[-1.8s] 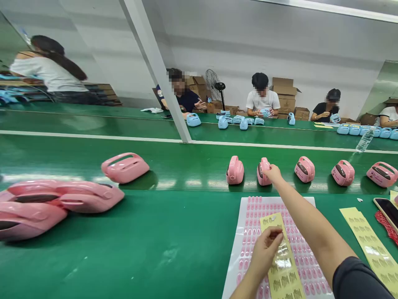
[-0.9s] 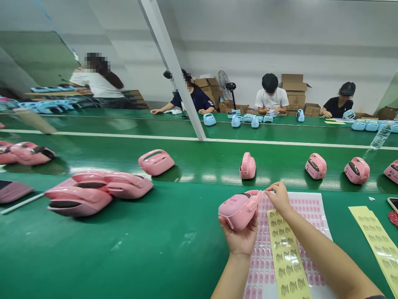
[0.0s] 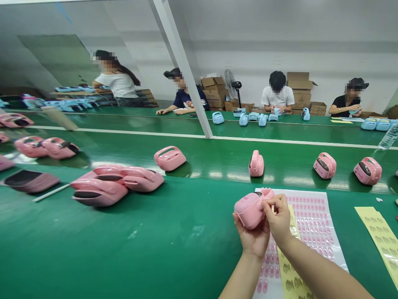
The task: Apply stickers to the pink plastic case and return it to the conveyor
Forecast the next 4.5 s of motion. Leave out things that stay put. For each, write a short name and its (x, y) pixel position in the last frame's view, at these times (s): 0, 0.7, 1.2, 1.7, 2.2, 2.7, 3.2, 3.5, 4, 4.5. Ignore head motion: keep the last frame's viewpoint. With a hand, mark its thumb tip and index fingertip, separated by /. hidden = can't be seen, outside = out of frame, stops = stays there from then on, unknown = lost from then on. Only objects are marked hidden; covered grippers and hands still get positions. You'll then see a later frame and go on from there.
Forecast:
pink plastic case with handle: (251, 209) (249, 210) (261, 205) (286, 221) (287, 222) (289, 223) (290, 224) (291, 225) (294, 228) (294, 227)
left hand: (238, 212)/(257, 195) (232, 214)/(253, 194) (270, 223)/(257, 192) (289, 245)/(279, 202) (292, 244)/(281, 203) (295, 247)/(284, 205) (296, 246)/(285, 206) (297, 246)/(285, 207) (299, 243)/(287, 208) (300, 243)/(287, 207)
right hand: (264, 202)/(262, 209) (269, 191)/(273, 179) (277, 179)/(275, 184) (285, 208)/(287, 216) (289, 209)/(287, 215) (292, 210)/(291, 218) (294, 220)/(295, 196) (294, 220)/(294, 207) (296, 217)/(301, 222) (295, 215)/(299, 219)

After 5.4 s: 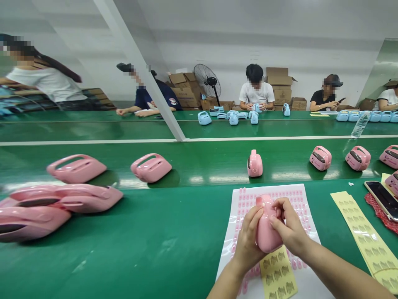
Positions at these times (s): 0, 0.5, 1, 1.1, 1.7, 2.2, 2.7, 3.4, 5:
pink plastic case with handle: (268, 227) (224, 213) (228, 215) (228, 215) (228, 215) (238, 219) (242, 219) (257, 211) (302, 163)
pink plastic case with handle: (254, 164) (254, 164) (254, 164) (254, 164) (254, 164) (254, 164) (254, 164) (254, 164) (235, 217)
yellow sticker sheet: (275, 260) (274, 251) (281, 250) (282, 248) (285, 248) (285, 253) stops
left hand: (276, 237)/(262, 213) (201, 215)/(221, 196) (211, 210)/(227, 196) (211, 210)/(227, 196) (217, 212)/(229, 201) (234, 212)/(236, 203) (242, 212)/(239, 200) (247, 213)/(252, 197) unknown
right hand: (273, 215)/(272, 206) (267, 208)/(265, 212) (265, 209)/(262, 212) (266, 208)/(264, 210) (264, 215)/(264, 216) (254, 214)/(258, 215) (258, 212)/(259, 215) (273, 198)/(271, 194) (264, 198)/(263, 198)

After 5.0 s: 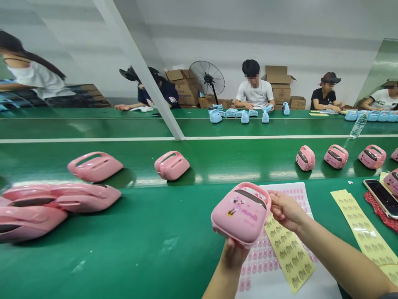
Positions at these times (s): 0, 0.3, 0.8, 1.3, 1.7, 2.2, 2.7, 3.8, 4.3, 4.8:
pink plastic case with handle: (241, 214) (228, 211) (233, 210) (235, 211) (239, 211) (252, 216) (250, 215) (205, 211) (220, 213) (224, 213)
yellow sticker sheet: (288, 248) (285, 246) (284, 246) (285, 248) (278, 246) (276, 249) stops
right hand: (267, 196)/(266, 196) (267, 204)/(266, 206) (267, 207)/(267, 210) (264, 208)/(264, 210) (267, 199)/(272, 201) (261, 212)/(264, 213) (259, 211)/(262, 213) (247, 190)/(246, 186) (237, 201)/(239, 204) (235, 206)/(238, 209)

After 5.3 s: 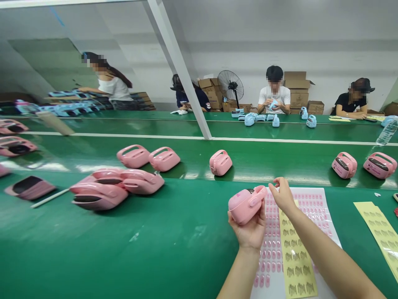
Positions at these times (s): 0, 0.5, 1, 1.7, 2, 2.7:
pink plastic case with handle: (246, 205) (258, 201) (290, 220) (291, 221) (291, 221) (304, 169)
left hand: (232, 209)/(245, 193) (258, 212)/(250, 191) (295, 239)/(285, 203) (295, 239)/(287, 204) (294, 237)/(286, 205) (289, 223)/(285, 206)
right hand: (269, 187)/(270, 183) (272, 175)/(273, 179) (290, 205)/(296, 207) (295, 210)/(297, 212) (293, 214)/(292, 198) (313, 165)/(316, 167)

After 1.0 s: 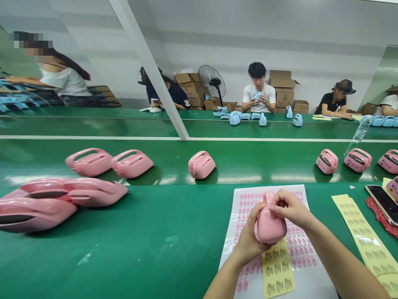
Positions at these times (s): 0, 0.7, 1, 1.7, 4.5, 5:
pink plastic case with handle: (271, 221) (271, 222) (271, 223) (286, 168) (318, 160) (318, 160)
white sheet of pink stickers: (274, 241) (274, 241) (274, 241) (274, 241) (274, 241) (297, 262)
left hand: (274, 241)/(264, 205) (274, 241)/(266, 206) (273, 238)/(264, 207) (269, 224)/(266, 208) unknown
right hand: (267, 207)/(274, 209) (273, 212)/(275, 214) (270, 216)/(270, 199) (294, 164)/(297, 166) (331, 266)/(325, 243) (334, 256)/(325, 235)

